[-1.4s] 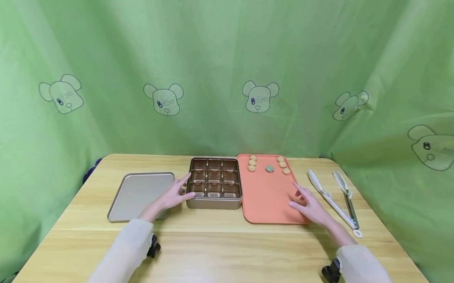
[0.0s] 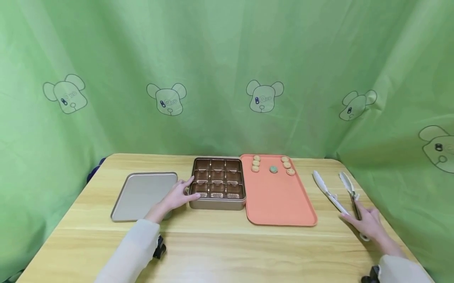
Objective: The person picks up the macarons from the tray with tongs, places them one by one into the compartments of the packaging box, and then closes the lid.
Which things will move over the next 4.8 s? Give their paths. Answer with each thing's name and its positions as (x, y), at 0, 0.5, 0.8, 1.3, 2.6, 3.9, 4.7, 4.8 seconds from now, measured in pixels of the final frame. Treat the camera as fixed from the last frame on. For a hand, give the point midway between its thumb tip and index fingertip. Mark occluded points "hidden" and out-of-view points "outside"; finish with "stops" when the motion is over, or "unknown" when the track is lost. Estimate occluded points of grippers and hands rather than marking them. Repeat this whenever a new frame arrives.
white-tipped metal tongs: (345, 201) (344, 200) (345, 200) (342, 193) (302, 184) (314, 185) stops
right hand: (358, 204) (359, 200) (362, 200) (355, 195) (318, 187) (330, 188) stops

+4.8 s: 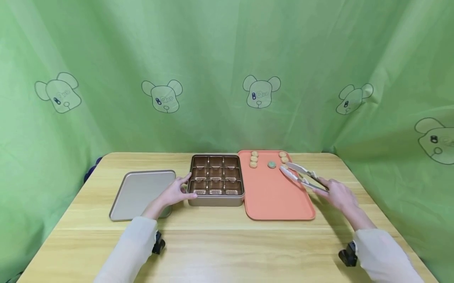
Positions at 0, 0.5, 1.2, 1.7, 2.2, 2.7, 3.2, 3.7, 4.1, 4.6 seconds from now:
white-tipped metal tongs: (309, 180) (310, 180) (297, 184) (284, 188) (277, 189) (277, 190) (277, 189) (283, 178) stops
yellow macaron: (285, 167) (283, 166) (260, 171) (243, 179) (237, 184) (235, 190) stops
right hand: (325, 183) (327, 183) (315, 187) (302, 191) (295, 192) (294, 192) (295, 191) (300, 182) (300, 182) (296, 181)

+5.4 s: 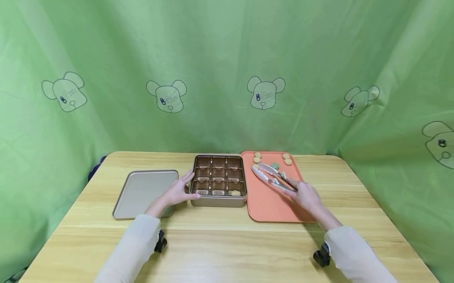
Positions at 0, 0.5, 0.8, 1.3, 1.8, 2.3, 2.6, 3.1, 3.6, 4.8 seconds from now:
white-tipped metal tongs: (281, 180) (284, 182) (285, 181) (276, 182) (265, 189) (260, 192) (261, 192) (263, 191) (275, 183) (300, 182)
yellow macaron: (256, 167) (257, 169) (257, 165) (245, 163) (229, 174) (223, 180) (218, 192) stops
right hand: (296, 183) (300, 186) (301, 185) (294, 187) (283, 193) (279, 196) (278, 195) (281, 194) (293, 187) (315, 186)

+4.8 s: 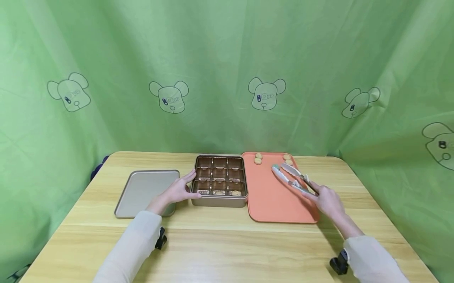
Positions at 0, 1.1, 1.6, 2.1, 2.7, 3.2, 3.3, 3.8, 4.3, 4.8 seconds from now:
white-tipped metal tongs: (301, 182) (299, 183) (292, 182) (279, 182) (259, 185) (245, 188) (246, 189) (251, 187) (272, 177) (285, 177)
green macaron: (276, 167) (272, 167) (262, 165) (246, 165) (222, 171) (207, 179) (204, 186) (203, 192) stops
right hand: (316, 186) (314, 187) (308, 186) (297, 187) (276, 188) (263, 191) (263, 190) (269, 189) (288, 181) (300, 181)

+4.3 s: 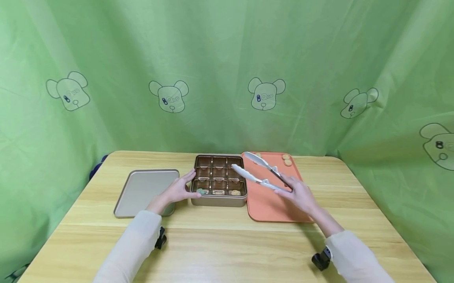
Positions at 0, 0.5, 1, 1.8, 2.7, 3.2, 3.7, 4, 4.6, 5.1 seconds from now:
white-tipped metal tongs: (271, 177) (284, 177) (297, 176) (303, 178) (301, 177) (303, 179) (303, 179) (301, 179) (287, 181) (278, 183)
yellow macaron: (287, 162) (287, 162) (287, 162) (287, 162) (284, 163) (283, 163) (282, 164) (277, 162) (252, 164) (241, 167)
right hand: (287, 181) (299, 180) (311, 181) (318, 181) (315, 181) (316, 183) (317, 184) (316, 184) (304, 186) (294, 187)

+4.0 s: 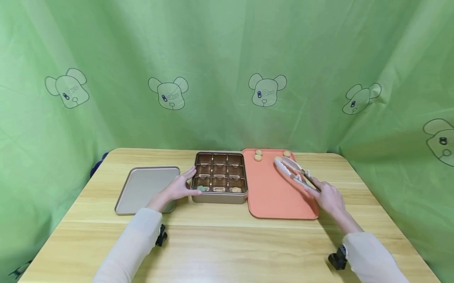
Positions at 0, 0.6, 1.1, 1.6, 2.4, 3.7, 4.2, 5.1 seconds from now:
white-tipped metal tongs: (302, 176) (288, 178) (279, 180) (281, 178) (286, 177) (280, 171) (282, 172) (270, 174)
yellow macaron: (278, 160) (253, 161) (242, 164) (239, 169) (234, 176) stops
yellow macaron: (258, 157) (258, 157) (258, 157) (258, 157) (258, 157) (258, 157) (258, 157) (234, 158)
right hand: (318, 181) (305, 184) (295, 184) (297, 182) (302, 180) (295, 174) (296, 175) (287, 179)

